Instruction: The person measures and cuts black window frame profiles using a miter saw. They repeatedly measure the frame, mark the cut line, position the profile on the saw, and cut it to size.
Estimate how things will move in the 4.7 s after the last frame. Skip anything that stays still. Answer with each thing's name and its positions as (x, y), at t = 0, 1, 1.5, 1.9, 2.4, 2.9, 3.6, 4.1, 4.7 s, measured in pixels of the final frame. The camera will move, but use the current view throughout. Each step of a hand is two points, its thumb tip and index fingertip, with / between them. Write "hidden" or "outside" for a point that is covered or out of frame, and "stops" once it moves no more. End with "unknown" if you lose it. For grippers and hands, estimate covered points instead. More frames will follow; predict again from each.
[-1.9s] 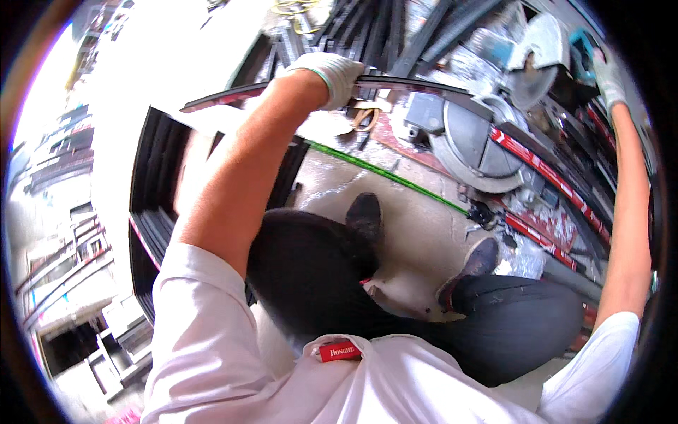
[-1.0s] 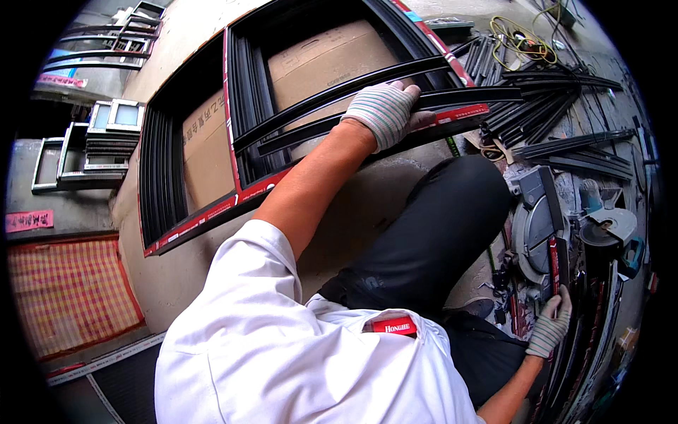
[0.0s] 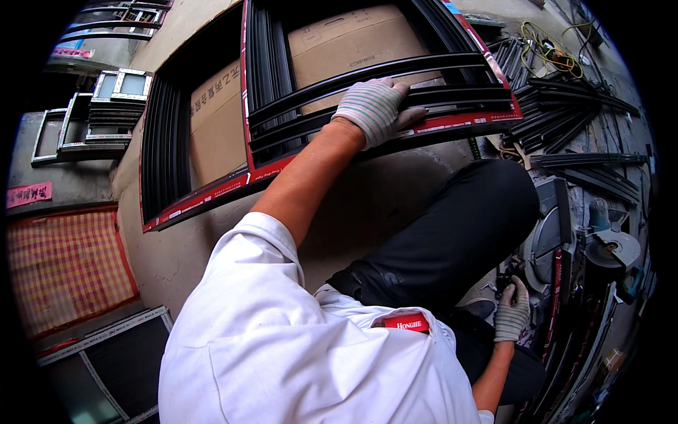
black cut profile strip: (383, 104) (382, 100) (425, 99) (432, 100) (434, 105) (436, 104) (408, 73) (388, 65) (564, 163)
black cut profile strip: (360, 76) (360, 76) (360, 76) (360, 76) (360, 76) (360, 76) (364, 56) (361, 53) (524, 125)
left hand: (421, 112)/(400, 93) (416, 108)/(398, 87) (405, 103)/(395, 94) (402, 106)/(390, 98) (399, 107)/(388, 99) (401, 104)/(388, 96) (387, 87)/(367, 53) (362, 72)/(359, 57) (509, 123)/(530, 118)
right hand: (512, 287)/(515, 277) (509, 286)/(511, 278) (505, 290)/(508, 282) (500, 287)/(504, 281) (497, 284)/(503, 278) (498, 285)/(503, 280) (499, 287)/(503, 281) (499, 286)/(502, 282) (538, 287)/(562, 281)

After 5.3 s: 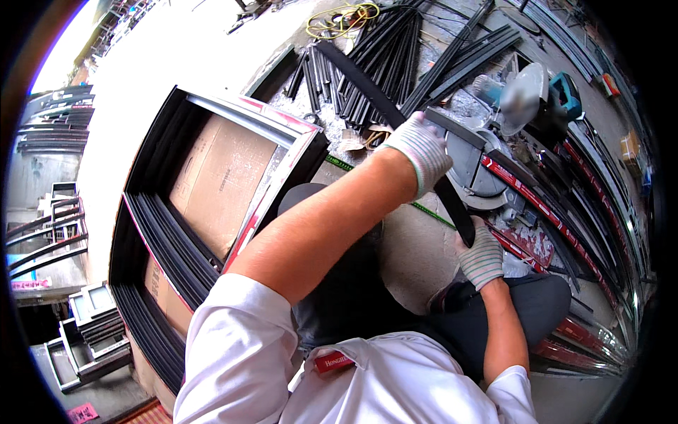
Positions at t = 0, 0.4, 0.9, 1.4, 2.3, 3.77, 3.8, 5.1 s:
black cut profile strip: (400, 125) (378, 160) (360, 143) (356, 134) (366, 168) stops
black cut profile strip: (400, 119) (384, 157) (363, 141) (358, 132) (373, 158) stops
tape measure with green blade: hidden hidden hidden hidden (467, 221) (447, 248) (450, 246) (446, 211)
black window frame with red film: (178, 244) (178, 244) (178, 244) (178, 244) (178, 244) (178, 244) (178, 244) (179, 262)
left hand: (424, 173)/(430, 168) (432, 195)/(433, 186) (438, 204)/(437, 199) (431, 215)/(432, 195) (433, 208)/(428, 189) (365, 115)/(359, 110) (344, 117)/(339, 112) (261, 266)/(242, 269)
right hand: (458, 234)/(468, 217) (433, 214)/(441, 193) (405, 183)/(416, 169) (393, 177)/(401, 160) (458, 228)/(467, 218) (440, 254)/(439, 243) (441, 253)/(440, 240) (437, 213)/(437, 195)

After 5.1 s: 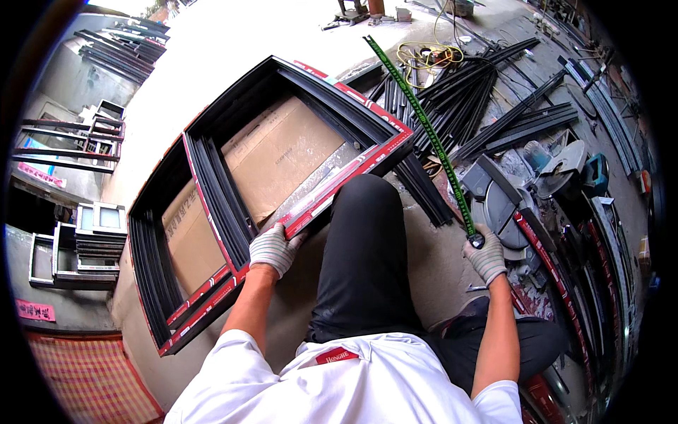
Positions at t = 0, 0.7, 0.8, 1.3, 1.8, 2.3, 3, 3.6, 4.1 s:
tape measure with green blade: (477, 241) (445, 214) (443, 211) (410, 227) (452, 244) (487, 248) (475, 221) (472, 216) (467, 206)
left hand: (302, 235)/(281, 233) (382, 127)/(385, 137) (383, 125)/(388, 138) (376, 135)/(378, 146) (353, 117)/(360, 126) (338, 94)/(349, 100) (340, 95)/(349, 103) (337, 94)/(348, 98) (334, 91)/(343, 98)
right hand: (467, 243)/(472, 228) (434, 216)/(441, 195) (430, 210)/(438, 194) (405, 229)/(408, 218) (450, 252)/(453, 238) (501, 269)/(502, 264) (491, 243)/(493, 239) (487, 240)/(489, 236) (481, 232)/(484, 229)

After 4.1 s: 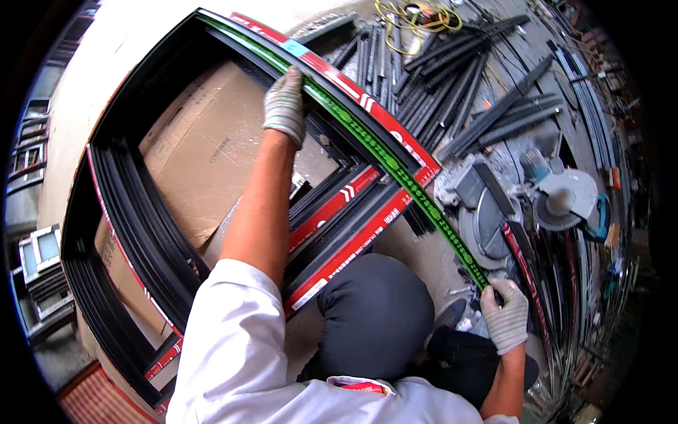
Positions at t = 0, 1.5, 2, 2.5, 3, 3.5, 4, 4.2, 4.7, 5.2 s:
tape measure with green blade: (494, 294) (500, 295) (500, 289) (501, 286) (497, 275) (491, 266) (483, 262) (486, 259) (486, 261) (494, 264)
left hand: (295, 65)/(309, 74) (306, 72)/(312, 78) stops
right hand: (489, 291)/(491, 284) (494, 317)/(496, 270) (500, 309)/(500, 266) (503, 304)/(498, 266) (495, 286)/(485, 250) (490, 273)/(476, 235) (484, 266)/(466, 227) (485, 263)/(463, 226) (487, 269)/(459, 245) (490, 270)/(462, 249)

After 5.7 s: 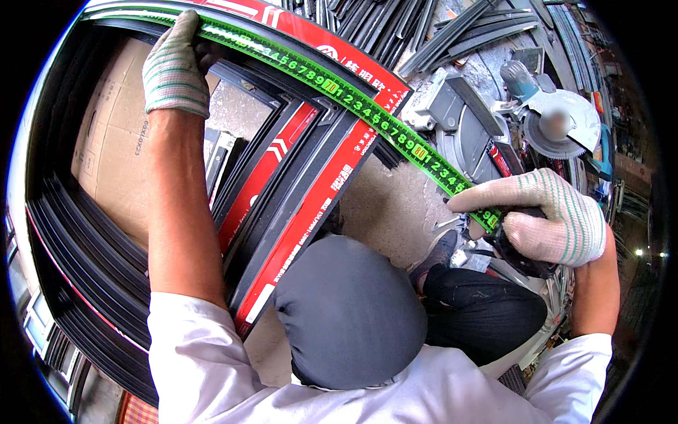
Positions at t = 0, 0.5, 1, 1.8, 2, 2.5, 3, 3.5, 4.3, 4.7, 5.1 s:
tape measure with green blade: (523, 240) (556, 244) (578, 231) (595, 222) (602, 210) (601, 203) (598, 202) stops
left hand: (186, 16)/(196, 21) (185, 18)/(196, 20) (183, 20)/(193, 24) (185, 17)/(199, 20) (171, 28)/(185, 26) (183, 18)/(201, 16) (188, 11)/(206, 11) stops
right hand: (509, 234)/(465, 207) (531, 237)/(489, 190) unknown

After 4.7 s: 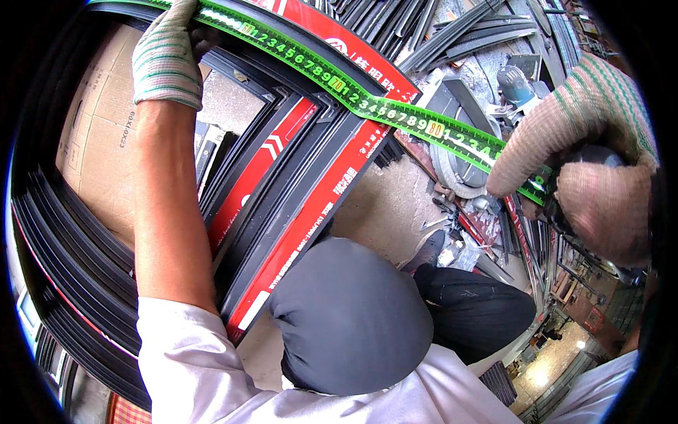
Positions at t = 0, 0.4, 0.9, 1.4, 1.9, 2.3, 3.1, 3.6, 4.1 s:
left hand: outside outside outside outside outside (181, 3)/(198, 5) outside (179, 3)/(195, 6) outside

